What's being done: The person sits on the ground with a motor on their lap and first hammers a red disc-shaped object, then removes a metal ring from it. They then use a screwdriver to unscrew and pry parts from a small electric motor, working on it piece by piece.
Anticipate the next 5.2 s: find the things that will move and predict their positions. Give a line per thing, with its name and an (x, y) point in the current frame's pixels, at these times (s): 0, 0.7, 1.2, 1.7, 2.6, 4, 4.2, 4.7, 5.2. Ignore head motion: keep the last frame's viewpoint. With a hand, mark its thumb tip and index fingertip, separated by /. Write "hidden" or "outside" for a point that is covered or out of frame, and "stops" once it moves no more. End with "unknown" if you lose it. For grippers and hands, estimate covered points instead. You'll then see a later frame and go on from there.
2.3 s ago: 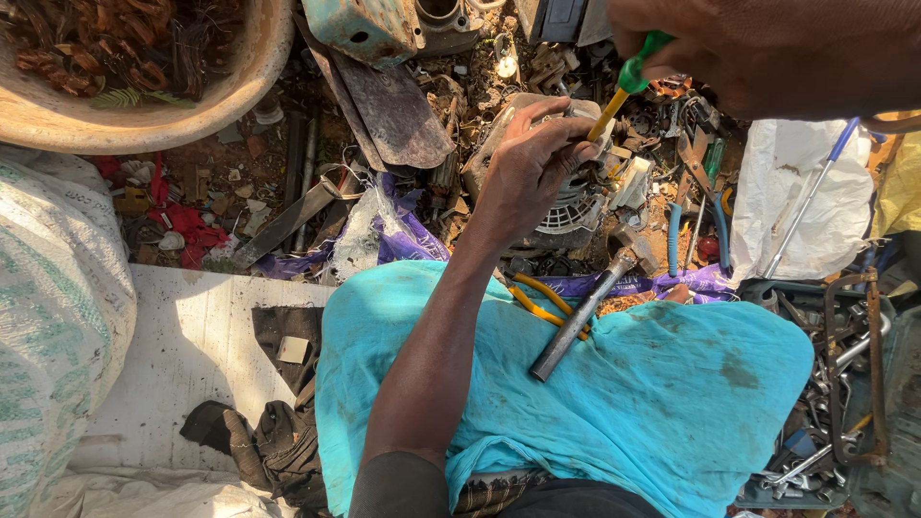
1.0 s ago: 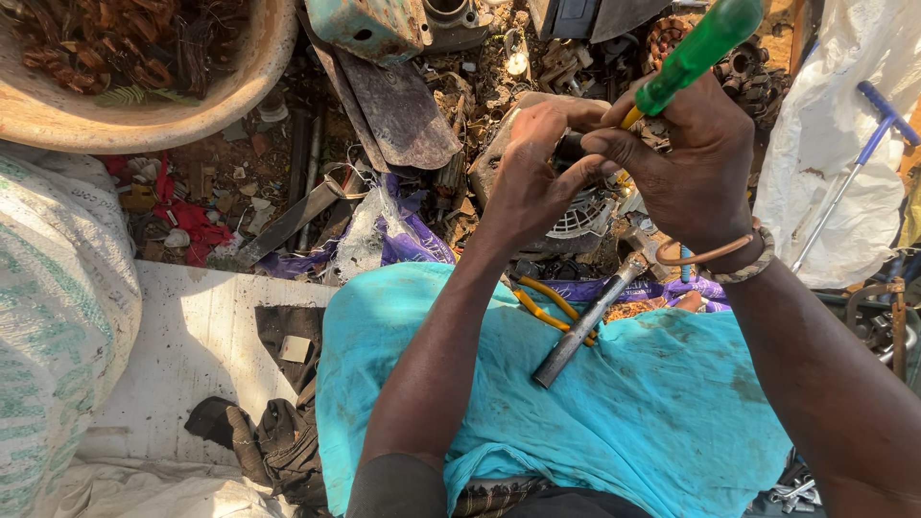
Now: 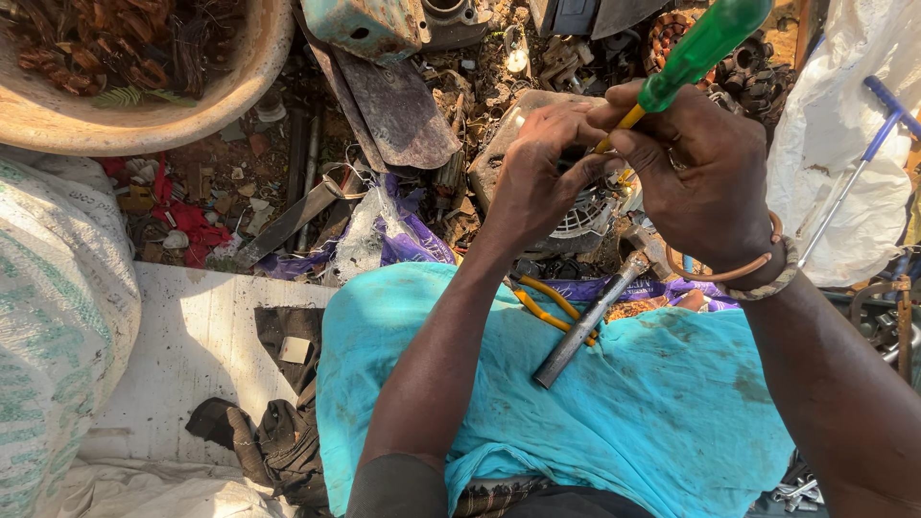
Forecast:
green-handled screwdriver with yellow shaft: (655, 95) (655, 95) (526, 34) (547, 32) (550, 32) (682, 98) (673, 83) (664, 78) (654, 83)
small electric motor with white round grille: (578, 190) (578, 191) (567, 179) (574, 173) (577, 172) (587, 192) stops
left hand: (616, 169)/(607, 146) (611, 175)/(609, 145) (563, 137)/(566, 121) (569, 135)/(572, 118) (569, 132)/(570, 112) (626, 173)/(635, 140) (616, 163)/(625, 133) (607, 164)/(625, 129) (610, 162)/(610, 134)
right hand: (609, 140)/(619, 105) (616, 133)/(628, 102) (582, 177)/(602, 175) (597, 180)/(609, 169) (604, 165)/(617, 162) (638, 128)/(661, 91) (634, 118)/(659, 87) (624, 115)/(651, 89) (610, 122)/(635, 97)

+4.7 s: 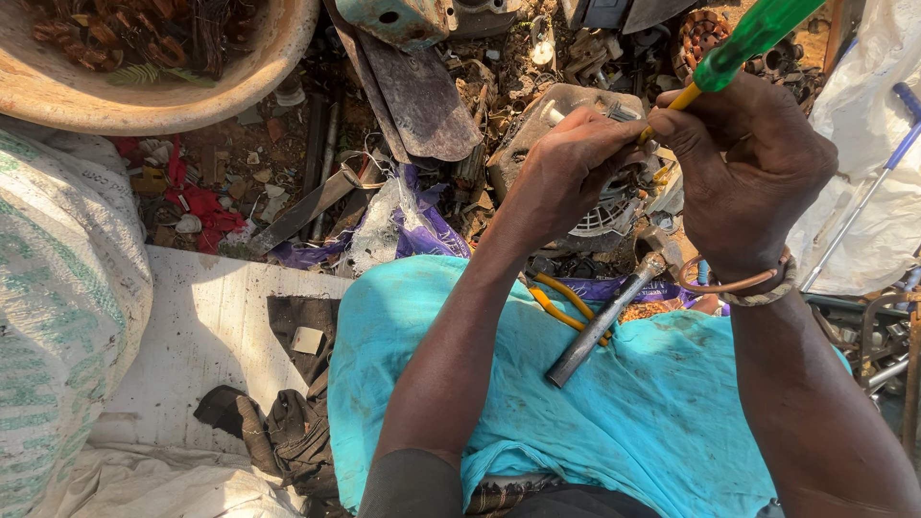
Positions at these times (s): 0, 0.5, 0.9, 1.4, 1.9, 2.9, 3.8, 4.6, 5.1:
green-handled screwdriver with yellow shaft: (709, 76) (698, 81) (709, 80) (704, 109) (859, 232) (677, 340) (699, 326) (800, 92) (653, 75)
small electric motor with white round grille: (610, 190) (606, 189) (609, 189) (607, 188) (607, 182) (587, 174) (594, 167) (593, 176) (584, 182)
left hand: (635, 162)/(656, 126) (640, 160)/(641, 131) (650, 161)/(640, 131) (654, 167)/(634, 140) (603, 169)/(620, 156) (562, 136)/(574, 125) unknown
right hand: (663, 113)/(694, 86) (648, 119)/(676, 95) (647, 118)/(669, 83) (635, 133)/(656, 100) (769, 230)/(787, 220) (647, 333)/(657, 319) (662, 331)/(683, 315) (767, 97)/(799, 76) (652, 108)/(723, 6)

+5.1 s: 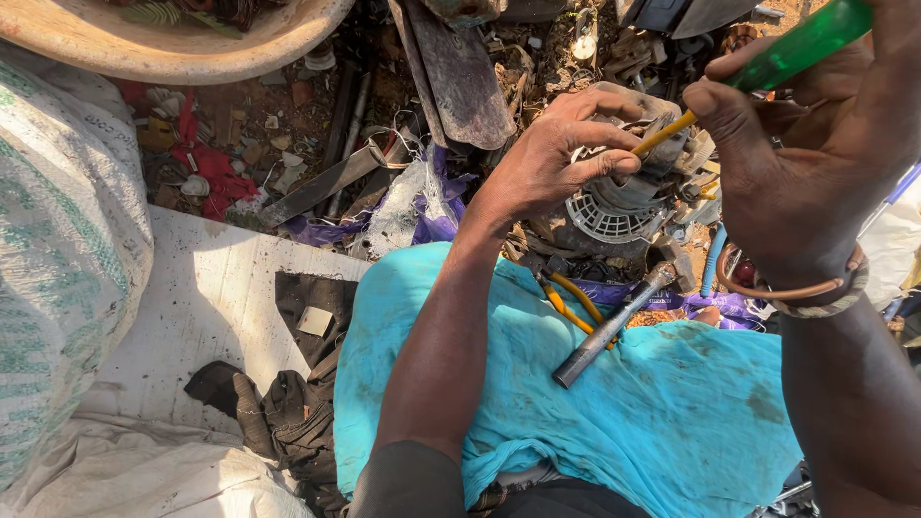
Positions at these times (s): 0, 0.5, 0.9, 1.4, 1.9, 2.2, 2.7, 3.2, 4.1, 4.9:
green-handled screwdriver with yellow shaft: (737, 86) (707, 85) (694, 114) (631, 131) (671, 108) (651, 153) (609, 158) (601, 171) (624, 156) (637, 121)
left hand: (634, 171)/(641, 149) (631, 169)/(641, 140) (627, 158)/(648, 119) (615, 147)/(621, 110) (622, 161)/(621, 134) (612, 164)/(605, 139) (609, 170)/(602, 151) (602, 168)/(603, 130) (605, 165)/(597, 153) (605, 166)/(599, 146)
right hand: (720, 120)/(839, 23) (688, 124)/(798, 21) (750, 73)/(760, 78) (704, 27)/(678, 111) (762, 13)/(713, 91) (804, 38)/(726, 112) (657, 34)/(679, 114) (629, 78)/(632, 141) (678, 50)/(664, 137) (636, 34)/(626, 133)

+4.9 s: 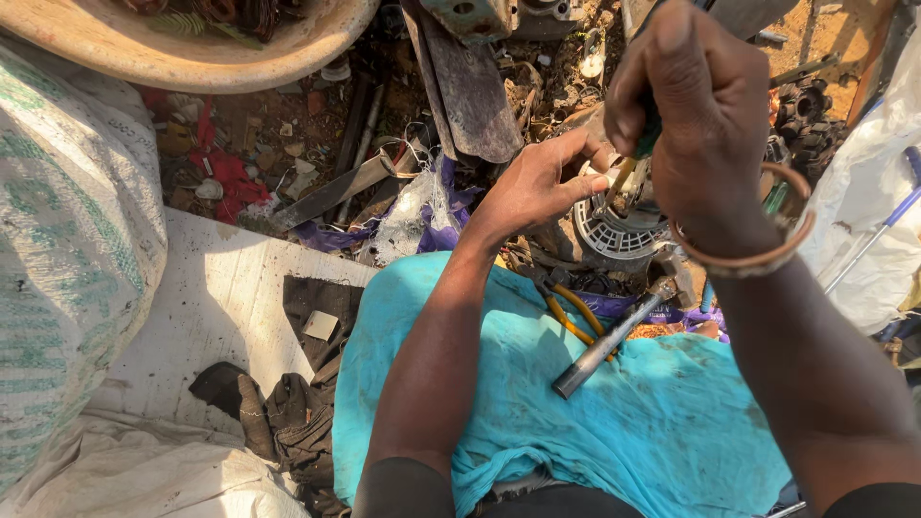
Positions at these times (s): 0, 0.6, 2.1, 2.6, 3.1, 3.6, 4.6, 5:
green-handled screwdriver with yellow shaft: (642, 147) (635, 184) (607, 202) (625, 196) (643, 191) (659, 187) (622, 202) (616, 194)
small electric motor with white round grille: (626, 210) (619, 213) (615, 219) (608, 223) (621, 224) (628, 210) stops
left hand: (610, 184)/(603, 164) (618, 192)/(611, 160) (622, 185)/(609, 175) (618, 184)/(608, 179) (609, 183)/(609, 167) (626, 191)/(616, 182) stops
right hand: (643, 67)/(631, 157) (672, 128)/(631, 162) (707, 157)/(661, 199) (639, 162)/(652, 211) (606, 174)/(627, 222) (744, 150)/(681, 164) (687, 166)/(653, 201) (678, 128)/(643, 178)

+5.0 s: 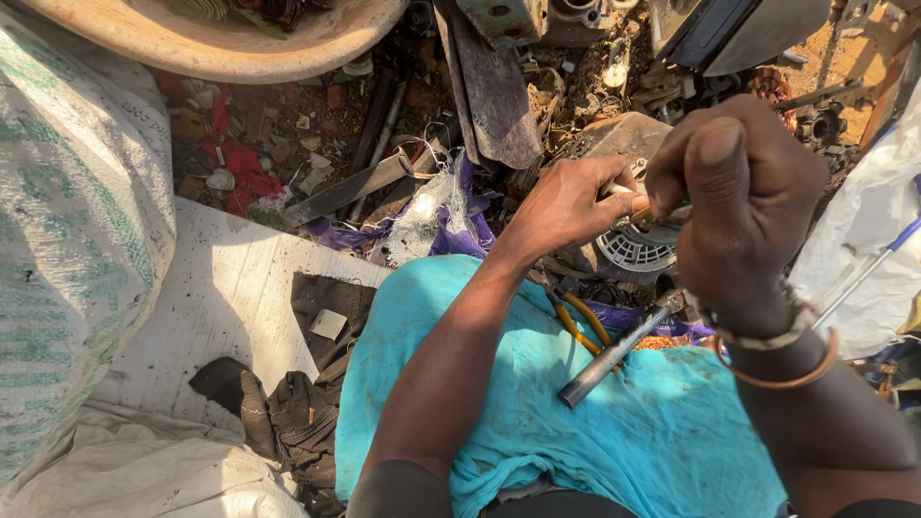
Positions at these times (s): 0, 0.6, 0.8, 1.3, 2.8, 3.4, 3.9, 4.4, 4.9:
green-handled screwdriver with yellow shaft: (651, 211) (656, 219) (665, 211) (686, 191) hidden hidden (691, 219) (691, 228) (693, 228)
small electric motor with white round grille: (640, 226) (641, 222) (638, 237) (644, 224) (627, 246) (634, 246) (650, 229) stops
left hand: (647, 204)/(635, 190) (641, 203)/(626, 195) (635, 202)/(621, 198) (641, 214)/(651, 197) (635, 238)/(640, 221) (627, 246)/(639, 230) (644, 233)/(668, 212) (644, 228)/(674, 213) (640, 226)/(675, 213)
right hand: (726, 150)/(677, 196) (753, 149)/(679, 190) (686, 201)/(686, 250) (785, 133)/(715, 155) (678, 188)/(659, 234) (636, 229)/(658, 270) (792, 192)/(714, 207) (773, 221)/(720, 201) (777, 233)/(726, 219)

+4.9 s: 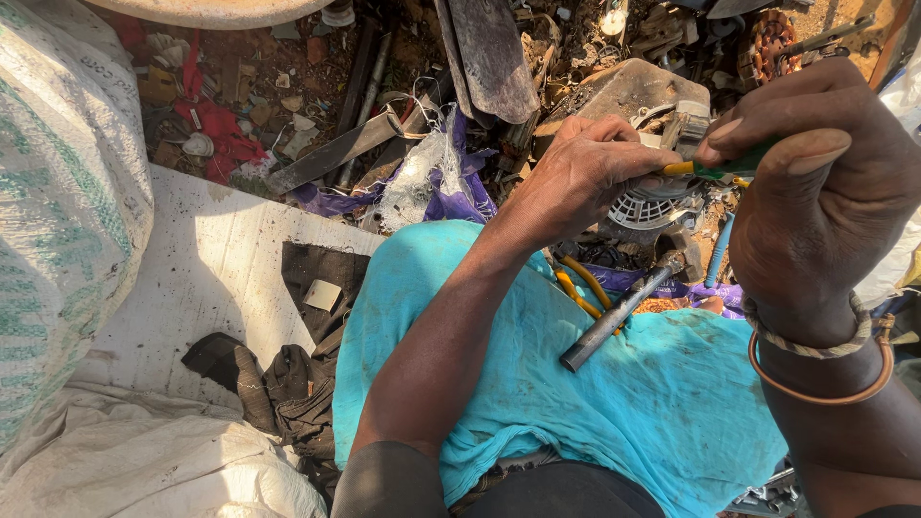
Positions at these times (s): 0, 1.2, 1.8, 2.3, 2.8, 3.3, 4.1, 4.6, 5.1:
green-handled screwdriver with yellow shaft: (705, 167) (658, 171) (669, 169) (676, 167) (692, 167) (705, 152) (709, 156) (704, 155) (686, 159)
left hand: (642, 181)/(680, 164) (648, 197)/(658, 175) (639, 193)/(660, 175) (643, 186)/(669, 153) (653, 184)/(691, 154) (664, 182)/(683, 156) (635, 182)/(685, 151) (662, 186)/(695, 151) (661, 178)/(686, 147)
right hand: (800, 162)/(740, 157) (742, 127)/(681, 163) (662, 142)/(688, 207) (703, 216)/(705, 174) (752, 192)/(769, 144) (767, 183)/(700, 138) (718, 186)/(780, 165) (717, 186)/(772, 147) (745, 185)/(734, 111)

